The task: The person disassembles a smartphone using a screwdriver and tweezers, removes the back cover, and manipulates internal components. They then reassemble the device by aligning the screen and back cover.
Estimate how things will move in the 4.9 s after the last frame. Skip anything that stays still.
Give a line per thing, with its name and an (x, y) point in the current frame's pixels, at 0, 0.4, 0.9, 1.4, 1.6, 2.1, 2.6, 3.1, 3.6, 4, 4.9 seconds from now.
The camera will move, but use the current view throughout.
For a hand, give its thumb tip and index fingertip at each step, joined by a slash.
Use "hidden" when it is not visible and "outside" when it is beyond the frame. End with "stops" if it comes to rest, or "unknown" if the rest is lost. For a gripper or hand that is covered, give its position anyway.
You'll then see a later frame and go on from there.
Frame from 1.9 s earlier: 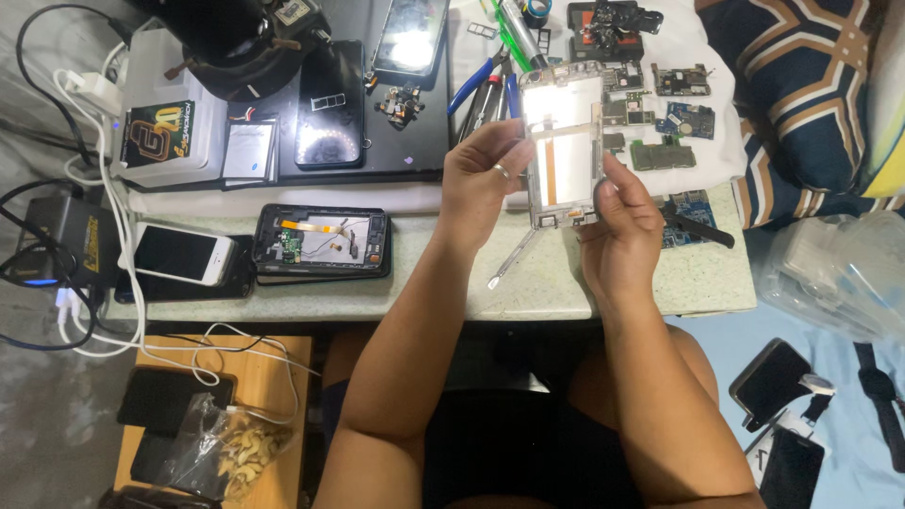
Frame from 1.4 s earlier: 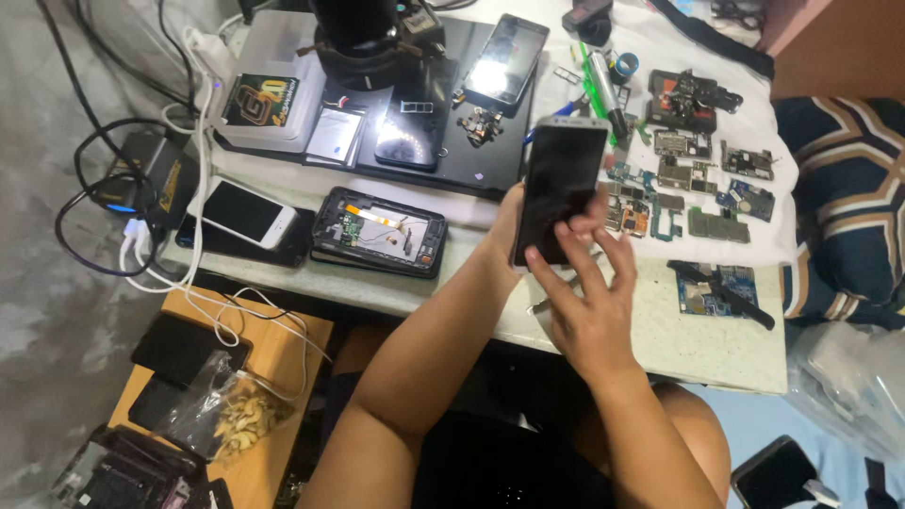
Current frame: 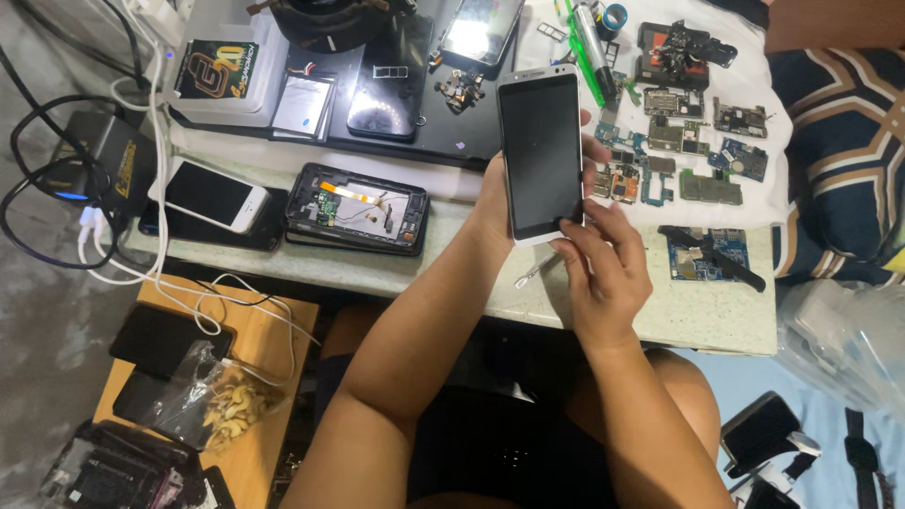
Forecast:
white-framed phone screen assembly: (542, 154) (543, 156) (582, 160) (625, 151) (642, 146) (455, 221) (334, 186) (346, 190) (333, 192) (334, 190) (347, 188)
blue smartphone: (386, 82) (386, 82) (386, 82) (386, 82) (386, 82) (386, 82) (386, 82) (386, 82) (386, 82) (386, 82) (366, 42)
left hand: (545, 132)/(583, 119) (551, 137)/(589, 122) (581, 168)/(581, 116) (569, 143)/(608, 116) (624, 180)/(629, 131) (397, 201)/(402, 171) (262, 181)/(253, 167) (287, 180)/(257, 167) (407, 223)/(399, 176) (422, 234)/(401, 170) (407, 105)/(379, 65)
right hand: (558, 239)/(570, 223) (545, 241)/(556, 224) (547, 243)/(585, 203) (577, 222)/(638, 194) (584, 217)/(647, 192) (483, 270)/(513, 228) (595, 217)/(593, 230) (558, 216)/(558, 244) (549, 217)/(550, 238) (542, 223)/(546, 243) (560, 212)/(557, 233)

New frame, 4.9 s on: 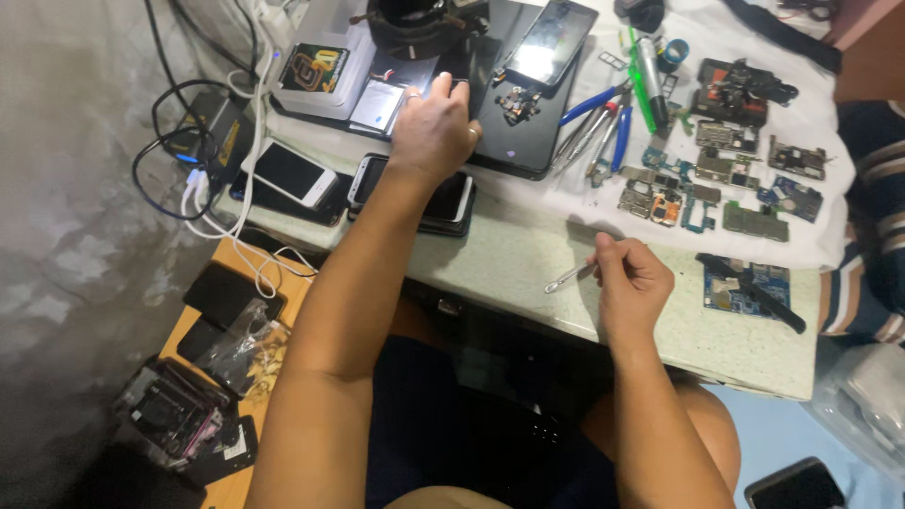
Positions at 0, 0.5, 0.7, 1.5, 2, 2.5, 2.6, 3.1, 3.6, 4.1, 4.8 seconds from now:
blue smartphone: (452, 73) (474, 78) (505, 91) (638, 196) (635, 212) (652, 232) (655, 240) (661, 246) (663, 255) (662, 260) (682, 263)
left hand: (477, 129)/(459, 94) (450, 98)/(454, 73) (455, 138)/(471, 109) (550, 224)/(592, 207) (559, 224)/(589, 212) (572, 231)/(599, 223) (574, 226)/(603, 222) (584, 237)/(605, 226) (585, 246)/(597, 228) (591, 248)/(586, 230) (589, 251)/(589, 230)
right hand: (602, 238)/(596, 259) (606, 237)/(599, 260) (609, 238)/(602, 260) (631, 234)/(643, 217) (637, 241)/(649, 226) (644, 252)/(657, 236) (644, 258)/(659, 242) (647, 259)/(660, 233) (655, 263)/(665, 244) (665, 268)/(671, 249) (686, 276)/(688, 256)

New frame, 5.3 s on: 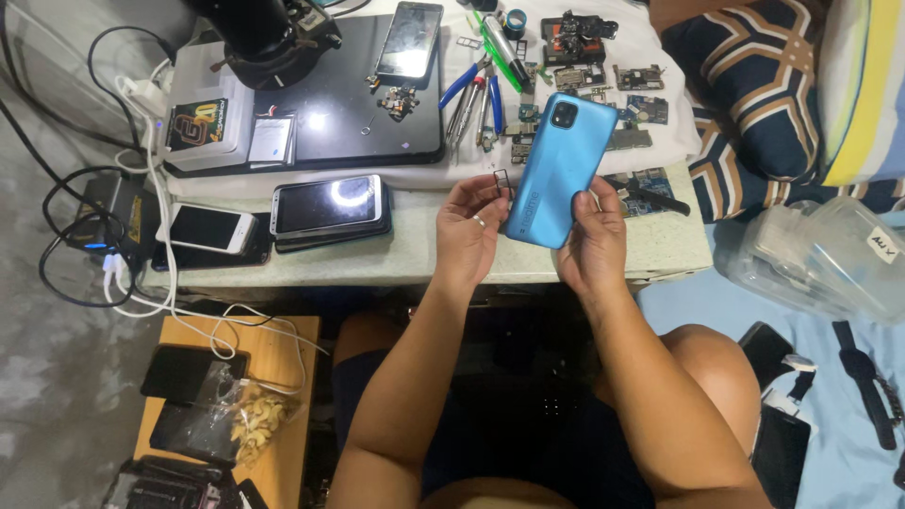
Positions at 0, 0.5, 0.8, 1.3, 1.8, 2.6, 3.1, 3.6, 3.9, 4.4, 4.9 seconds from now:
blue smartphone: (561, 171) (556, 170) (559, 174) (560, 171) (558, 172) (557, 173) (557, 173) (557, 178) (571, 185) (565, 191) (570, 193)
SIM card tray: (502, 181) (501, 179) (499, 184) hidden hidden (315, 135) (321, 130) (328, 124) stops
left hand: (499, 203)/(490, 181) (505, 205)/(492, 180) (506, 207)/(493, 182) (331, 120)/(334, 112) (339, 130)/(356, 121) (306, 152)/(318, 123) (336, 144)/(351, 124) (508, 216)/(519, 194) (541, 243)/(561, 214) (545, 221)/(564, 187) (553, 227)/(571, 194)
right hand: (581, 196)/(584, 178) (569, 196)/(580, 175) (559, 207)/(579, 175) (559, 206)/(580, 179) (558, 208)/(580, 181) (556, 208)/(578, 181) (560, 206)/(579, 180) (569, 199)/(566, 171) (573, 201)/(563, 168) stops

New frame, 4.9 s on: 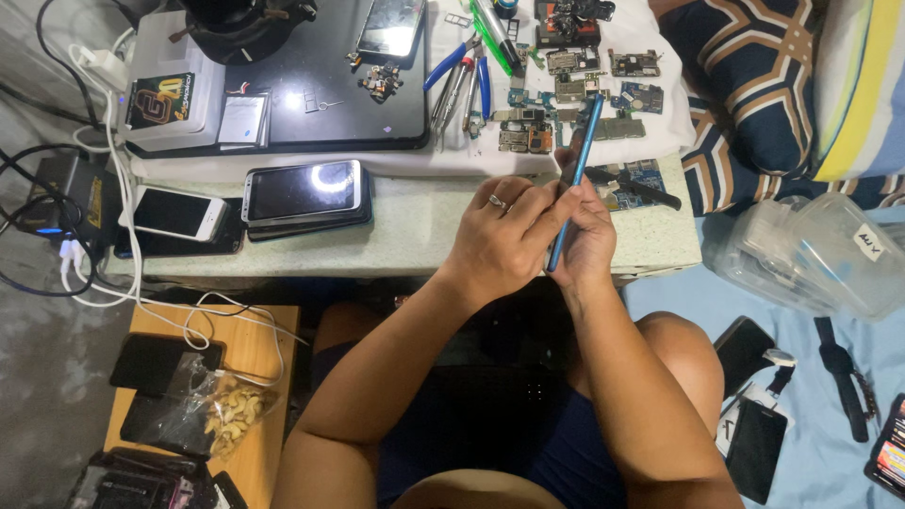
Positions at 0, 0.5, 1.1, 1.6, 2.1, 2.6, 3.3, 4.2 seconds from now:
blue smartphone: (574, 181) (573, 184) (585, 180) (570, 172) (567, 171) (574, 181) (540, 181) (539, 183)
left hand: (556, 219)/(577, 185) (552, 219)/(576, 181) (556, 250)/(551, 207) (529, 264)/(534, 215) (521, 257)/(529, 221) (530, 273)/(537, 235) (507, 268)/(508, 233) (507, 268)/(507, 225)
right hand: (569, 186)/(560, 150) (573, 192)/(561, 170) (634, 182)/(560, 159) (600, 175)/(576, 169) (596, 174)/(574, 169) (595, 175)/(571, 151) (532, 227)/(557, 153) (524, 250)/(551, 160)

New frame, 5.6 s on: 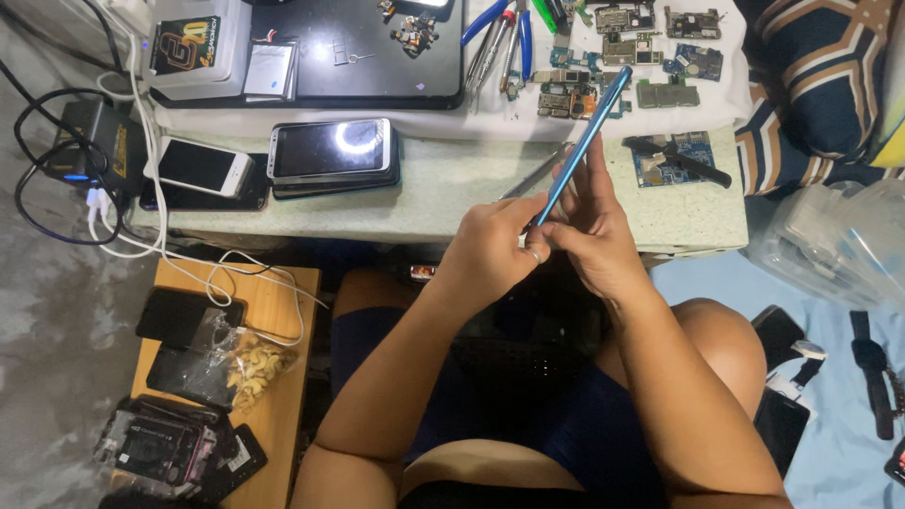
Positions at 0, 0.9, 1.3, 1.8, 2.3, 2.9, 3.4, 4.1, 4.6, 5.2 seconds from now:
blue smartphone: (581, 150) (582, 151) (593, 159) (583, 162) stops
right hand: (547, 236)/(594, 133) (544, 231)/(601, 139) (553, 232)/(578, 157) (547, 230)/(592, 151) (549, 230)/(595, 150) (549, 232)/(605, 145) (545, 234)/(605, 149) stops

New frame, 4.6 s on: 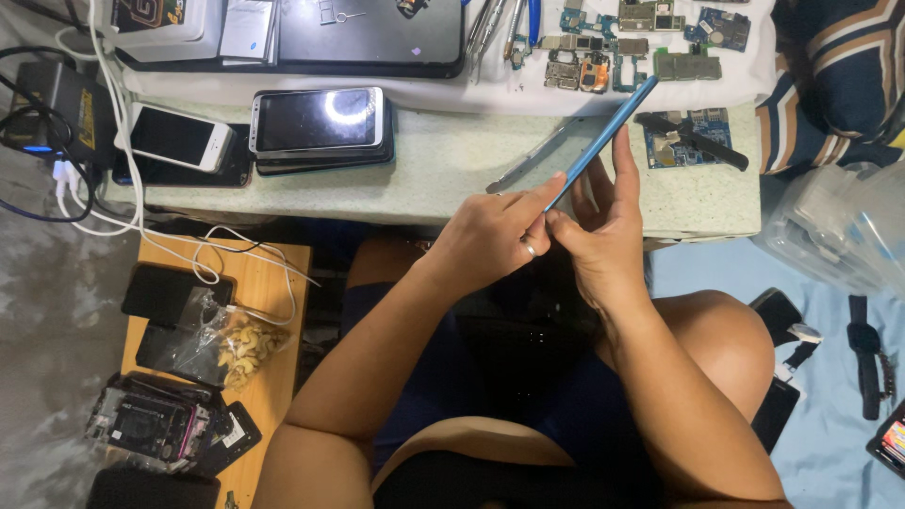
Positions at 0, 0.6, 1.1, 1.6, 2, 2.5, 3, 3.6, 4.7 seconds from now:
blue smartphone: (601, 146) (599, 142) (599, 141) (598, 139) (585, 137) (597, 127) (641, 138) stops
left hand: (541, 219)/(561, 173) (539, 215)/(559, 172) (538, 212)/(556, 169) (536, 215)/(557, 172) (551, 202)/(546, 176) (546, 193)/(545, 167) (565, 207)/(563, 172) (576, 207)/(583, 175) (321, 24)/outside
right hand: (554, 221)/(622, 125) (552, 214)/(616, 126) (552, 213)/(614, 129) (552, 212)/(608, 132) (548, 212)/(599, 138) (682, 144)/(651, 152) (647, 143)/(734, 78) (645, 152)/(735, 75) (647, 152)/(744, 72)

